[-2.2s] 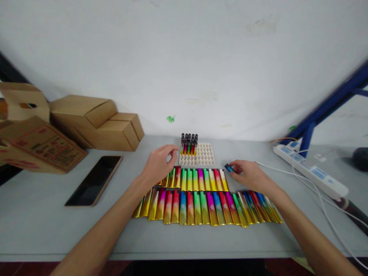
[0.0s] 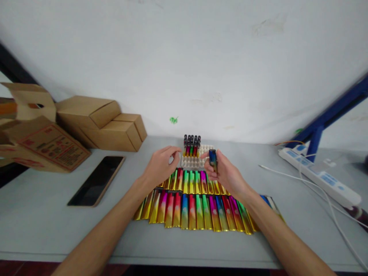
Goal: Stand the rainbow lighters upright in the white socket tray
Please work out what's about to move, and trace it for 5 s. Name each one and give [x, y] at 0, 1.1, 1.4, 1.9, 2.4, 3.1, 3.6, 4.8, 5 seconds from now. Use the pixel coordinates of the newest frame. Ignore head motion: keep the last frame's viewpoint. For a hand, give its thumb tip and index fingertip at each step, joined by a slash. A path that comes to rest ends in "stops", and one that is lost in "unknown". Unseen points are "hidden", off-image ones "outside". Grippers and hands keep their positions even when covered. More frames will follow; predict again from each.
blue and gold lighter: [213, 160] [195, 157] [194, 155] [181, 150] [184, 152] stops
white and gold lighter: [229, 185] [229, 185] [229, 185] [229, 185] [229, 185] [229, 185] [228, 182] [214, 171] [209, 168]
left hand: [177, 154]/[183, 153] [194, 155]/[196, 159] [191, 152]/[191, 152] [182, 150]/[177, 152] [183, 152]/[179, 154] [186, 155]/[182, 156] [187, 155]/[181, 155] [217, 170]/[211, 179] [212, 168]/[204, 179]
right hand: [215, 149]/[203, 159] [197, 150]/[197, 157] [204, 148]/[202, 150] [237, 152]/[234, 150] [234, 156]/[231, 156] [230, 165]/[229, 165] [226, 177]/[227, 175] [211, 176]/[214, 172] [212, 178]/[214, 169]

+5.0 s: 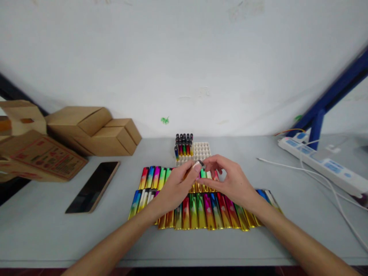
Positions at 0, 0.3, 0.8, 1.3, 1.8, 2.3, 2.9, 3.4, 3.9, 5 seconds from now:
white and gold lighter: [197, 166] [186, 168] [181, 170] [180, 160] [176, 148] [180, 150] stops
red and gold lighter: [216, 177] [216, 177] [216, 177] [216, 177] [216, 177] [216, 177] [216, 177] [216, 177] [216, 177] [202, 166]
left hand: [201, 167]/[195, 179] [198, 166]/[184, 177] [191, 167]/[176, 179] [186, 159]/[182, 168] [177, 146]/[175, 147] [181, 151]/[177, 147] [183, 152]/[180, 147] [182, 152]/[180, 147] [182, 155]/[180, 142] [208, 167]/[206, 174]
right hand: [202, 176]/[204, 167] [215, 163]/[214, 163] [219, 161]/[217, 161] [220, 161]/[218, 162] [219, 161]/[217, 163] [220, 162]/[218, 164] [219, 164]/[216, 166] [219, 164]/[216, 167] [218, 170]/[216, 166] [205, 171]/[208, 167]

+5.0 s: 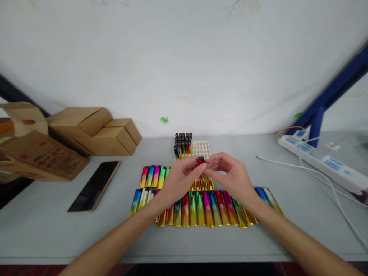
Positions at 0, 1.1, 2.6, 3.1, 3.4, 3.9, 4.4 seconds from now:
red and gold lighter: [201, 164] [182, 167] [182, 149] stops
left hand: [206, 165]/[205, 172] [192, 164]/[181, 176] [185, 151]/[184, 146] [186, 154]/[183, 150] [186, 154]/[182, 151] [186, 154]/[185, 151] [192, 154]/[191, 149]
right hand: [204, 169]/[207, 165] [209, 165]/[214, 170] [211, 166]/[213, 171] [212, 166]/[214, 170] [212, 167]/[213, 171] [211, 168]/[213, 172] [210, 175]/[208, 174]

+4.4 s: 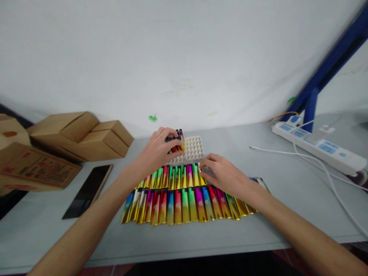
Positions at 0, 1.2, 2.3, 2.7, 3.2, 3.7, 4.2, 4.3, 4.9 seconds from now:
white and gold lighter: [202, 175] [185, 160] [170, 163] [166, 150] [175, 146] [177, 148] stops
left hand: [182, 152]/[181, 147] [188, 158]/[190, 167] [181, 161]/[169, 177] [170, 150]/[174, 156] [179, 146]/[176, 141] [182, 150]/[179, 143] [182, 152]/[180, 146] [181, 151]/[178, 145] [179, 150]/[179, 141]
right hand: [202, 171]/[200, 170] [190, 170]/[196, 165] [201, 159]/[204, 163] [202, 157]/[203, 162] [203, 158]/[204, 163] [203, 157]/[204, 163] [202, 159]/[203, 164] [202, 159]/[203, 164] [198, 173]/[195, 171]

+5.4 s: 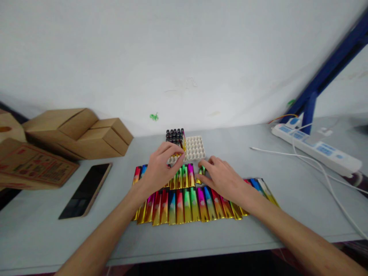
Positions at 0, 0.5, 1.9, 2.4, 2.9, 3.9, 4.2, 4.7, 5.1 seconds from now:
green and gold lighter: [201, 174] [209, 162] [177, 167] [176, 166] [172, 140] [181, 145] [182, 145] [182, 145] [182, 148]
left hand: [182, 155]/[185, 156] [191, 161]/[192, 164] [187, 164]/[177, 177] [188, 163]/[175, 176] [173, 143]/[176, 140] [186, 149]/[185, 144] [187, 151]/[183, 146] [185, 149]/[188, 139] [180, 145]/[180, 140]
right hand: [198, 174]/[200, 168] [213, 167]/[210, 163] [204, 159]/[205, 162] [204, 160]/[204, 163] [204, 160]/[205, 163] [205, 161]/[203, 163] [205, 163]/[203, 164] [199, 172]/[197, 173] [194, 181]/[189, 177]

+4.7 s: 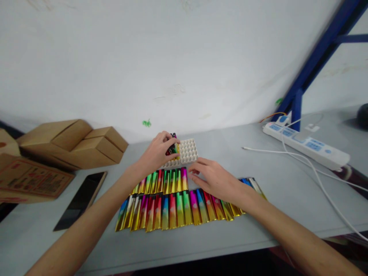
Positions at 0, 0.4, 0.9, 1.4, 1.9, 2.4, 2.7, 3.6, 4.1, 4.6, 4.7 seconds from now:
magenta and gold lighter: [185, 179] [184, 178] [201, 168] [187, 167] [172, 161] [172, 161] [173, 163] [164, 170] stops
left hand: [177, 154]/[180, 144] [170, 150]/[171, 145] [174, 162]/[177, 162] [186, 169]/[187, 169] [175, 161]/[169, 164] [173, 159]/[177, 164] [180, 165]/[174, 163] [175, 164]/[164, 180] stops
right hand: [190, 175]/[188, 176] [186, 185]/[182, 181] [203, 170]/[200, 166] [187, 170]/[191, 163] [190, 166]/[192, 164] [191, 166]/[192, 165] [192, 167]/[192, 166] [193, 168]/[190, 169] stops

